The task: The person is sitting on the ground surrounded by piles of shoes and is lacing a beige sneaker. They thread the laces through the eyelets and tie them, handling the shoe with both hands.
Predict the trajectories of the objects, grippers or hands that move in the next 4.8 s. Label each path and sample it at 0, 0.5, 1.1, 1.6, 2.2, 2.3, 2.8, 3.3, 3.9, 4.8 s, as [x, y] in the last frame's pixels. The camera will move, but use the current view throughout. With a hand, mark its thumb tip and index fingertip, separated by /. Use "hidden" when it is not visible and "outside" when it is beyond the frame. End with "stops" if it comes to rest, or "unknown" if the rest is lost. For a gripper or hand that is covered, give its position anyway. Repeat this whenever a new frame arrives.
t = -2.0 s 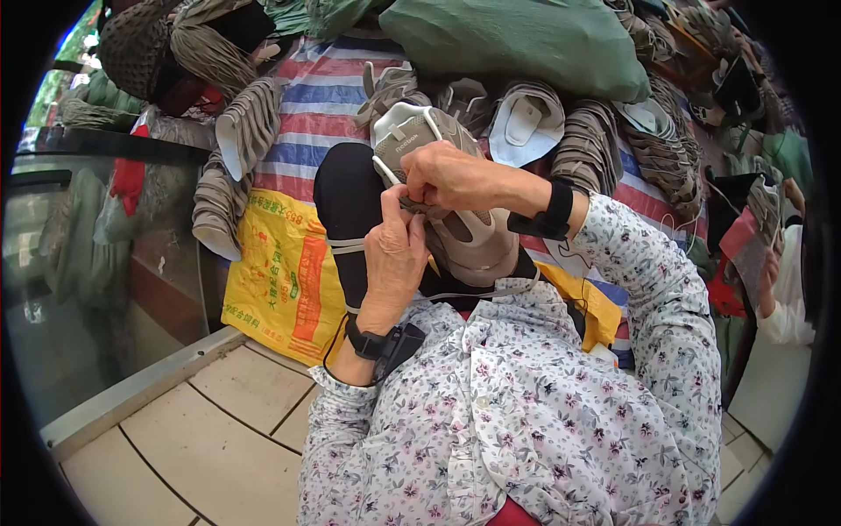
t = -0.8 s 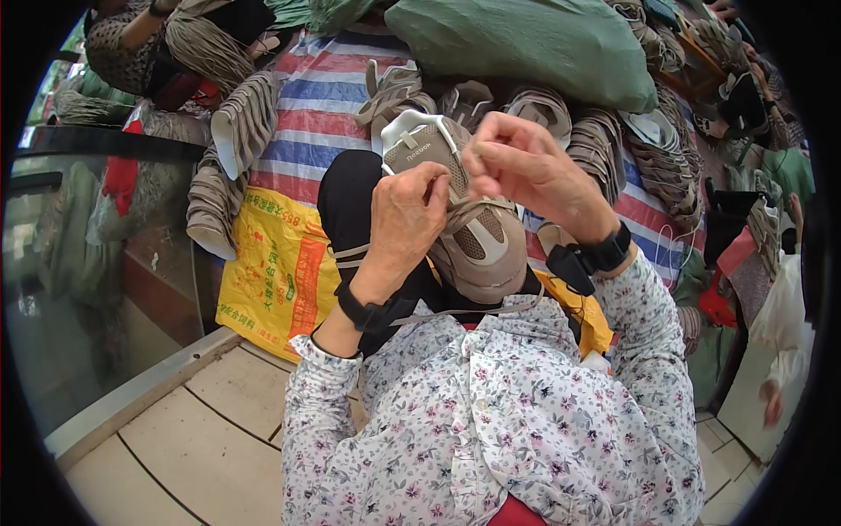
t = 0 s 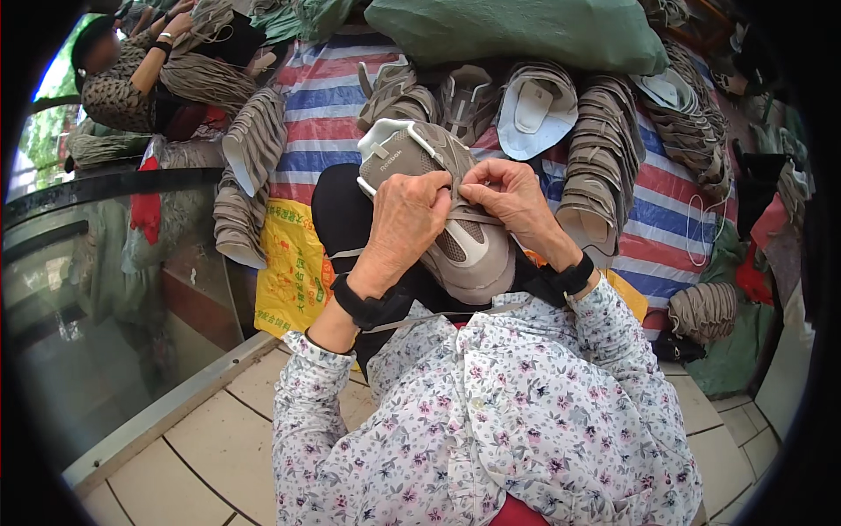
beige sneaker upper with white trim: [440, 210] [444, 206] [437, 204] [440, 203] [441, 203] [440, 204] [441, 206] [440, 203] [453, 191] [440, 201]
flat beige shoelace: [460, 210] [457, 196] [423, 218] [429, 213] [416, 220] [428, 216] [433, 209] [444, 197] [470, 172] [435, 198]
left hand: [443, 185]/[443, 186] [417, 193]/[421, 187] [193, 322]/[192, 321] [177, 334]/[176, 334] [260, 245]/[255, 227] [389, 230]/[379, 213] [416, 215]/[409, 214] [403, 246]/[395, 241] [406, 202]/[404, 186] [408, 205]/[397, 207]
right hand: [465, 188]/[466, 188] [490, 124]/[489, 124] [469, 181]/[471, 169] [474, 183]/[475, 181] [455, 185]/[453, 177] [452, 183]/[454, 176] [436, 172]/[440, 171] [556, 44]/[545, 38] [619, 17]/[619, 12] [458, 173]/[452, 166]

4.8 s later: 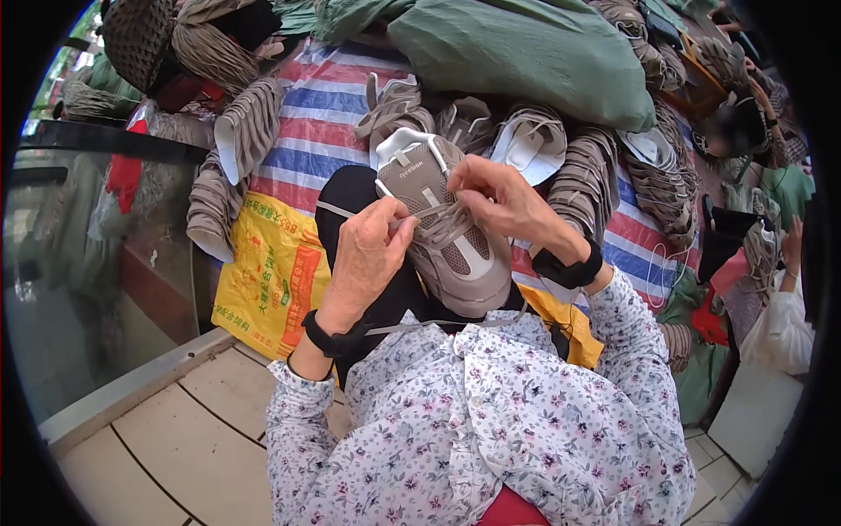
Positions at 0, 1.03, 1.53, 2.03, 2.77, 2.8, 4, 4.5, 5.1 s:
beige sneaker upper with white trim: [444, 221] [436, 210] [429, 209] [443, 222] stops
flat beige shoelace: [440, 217] [425, 201] [428, 193] [438, 214] [437, 211] [438, 211] [441, 222] stops
left hand: [413, 219]/[402, 220] [243, 256]/[247, 254] [138, 331]/[137, 326] [111, 342]/[111, 329] [367, 199]/[374, 202] [374, 199]/[381, 203] [415, 228]/[402, 244] stops
right hand: [464, 198]/[460, 190] [498, 194]/[495, 201] [599, 197]/[595, 197] [703, 236]/[703, 225] [498, 183]/[492, 187] [491, 188]/[487, 192] [484, 195]/[481, 200] [481, 188]/[477, 192] [471, 191]/[472, 191]

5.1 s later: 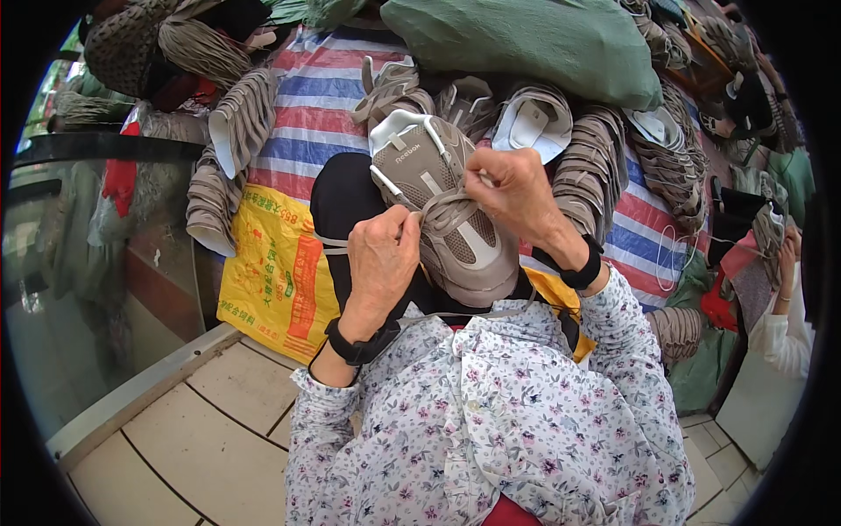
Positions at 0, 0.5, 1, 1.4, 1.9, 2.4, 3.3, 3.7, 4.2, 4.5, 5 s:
left hand: [415, 214]/[404, 229] [401, 222]/[401, 197] [415, 213]/[415, 198] [422, 205]/[422, 192] [421, 209]/[414, 182] [413, 174]/[416, 162] [246, 190]/[252, 181] [235, 216]/[239, 207] [147, 260]/[148, 250] [115, 299]/[114, 291] [424, 214]/[418, 202]
right hand: [474, 173]/[475, 173] [461, 184]/[455, 175] [467, 169]/[462, 163] [470, 164]/[467, 156] [443, 197]/[439, 190] [473, 157]/[466, 153] [529, 123]/[528, 116] [476, 200]/[482, 192] [478, 184]/[478, 179] [472, 179]/[461, 171] [463, 175]/[466, 171]

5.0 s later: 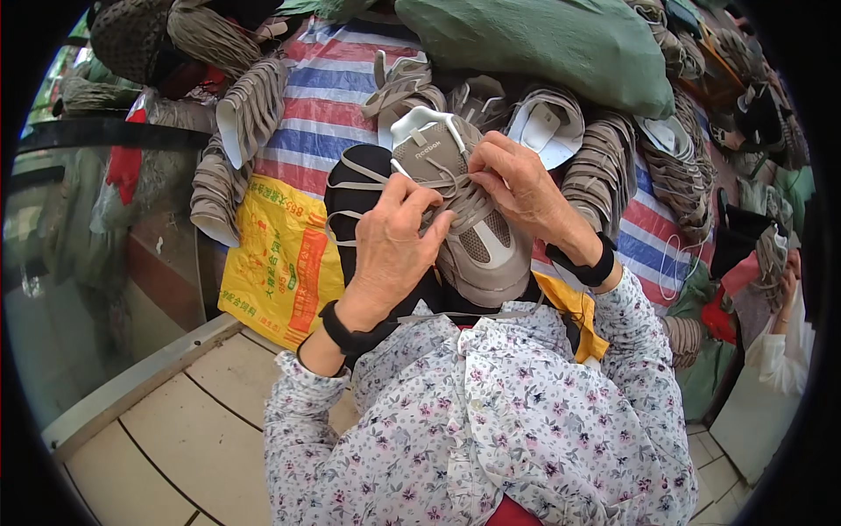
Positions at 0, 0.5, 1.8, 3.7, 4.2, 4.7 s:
left hand: [436, 213]/[430, 201] [440, 208]/[432, 203] [430, 194]/[422, 187] [102, 348]/[93, 319] [249, 239]/[262, 231] [370, 210]/[369, 193]
right hand: [477, 175]/[480, 171] [473, 174]/[473, 175] [470, 191]/[470, 180] [708, 184]/[706, 167] [651, 177]/[648, 172] [489, 168]/[483, 164]

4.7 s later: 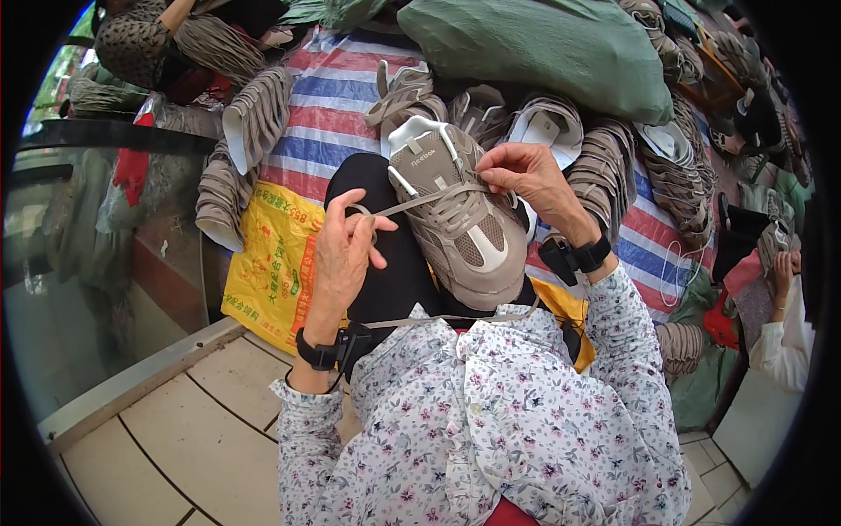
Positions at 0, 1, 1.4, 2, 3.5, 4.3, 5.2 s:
flat beige shoelace: [452, 199] [413, 230] [402, 234] [423, 222] [430, 220] [439, 220] [438, 219]
left hand: [370, 213]/[370, 197] [404, 243]/[378, 174] [401, 256]/[384, 185] [398, 267]/[402, 220] [404, 208]/[404, 215] [419, 212]/[411, 217] [392, 199]/[406, 187]
right hand: [486, 173]/[480, 169] [415, 224]/[393, 215] [404, 227]/[398, 232] [442, 207]/[439, 211] [436, 196]/[433, 192] [435, 202]/[425, 197] [463, 178]/[444, 164]

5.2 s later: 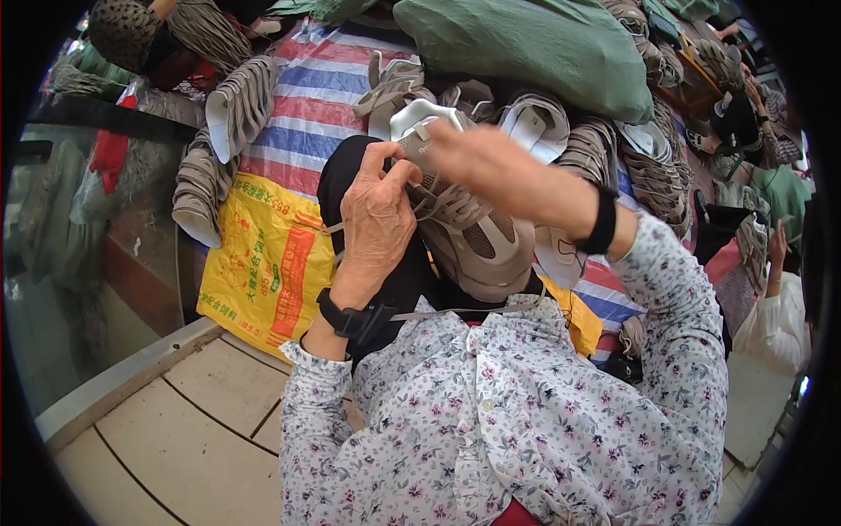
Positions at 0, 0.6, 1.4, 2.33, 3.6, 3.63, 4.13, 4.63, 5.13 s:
flat beige shoelace: [444, 203] [467, 192] [457, 192] [440, 186] [439, 193] [439, 192] [435, 191] [459, 190] [457, 178]
left hand: [396, 181]/[411, 169] [453, 159]/[452, 151] [448, 164]/[446, 157] [239, 177]/[241, 168] [183, 243]/[182, 241] [175, 244]/[174, 242] [119, 256]/[117, 254] [438, 195]/[434, 183] [422, 211]/[415, 207]
right hand: [468, 163]/[452, 148] [511, 146]/[506, 150] [477, 164]/[477, 167] [537, 99]/[536, 101] [487, 196]/[492, 199] [488, 193]/[492, 195] [476, 168]/[470, 158] [471, 165]/[479, 159] [527, 100]/[530, 97]

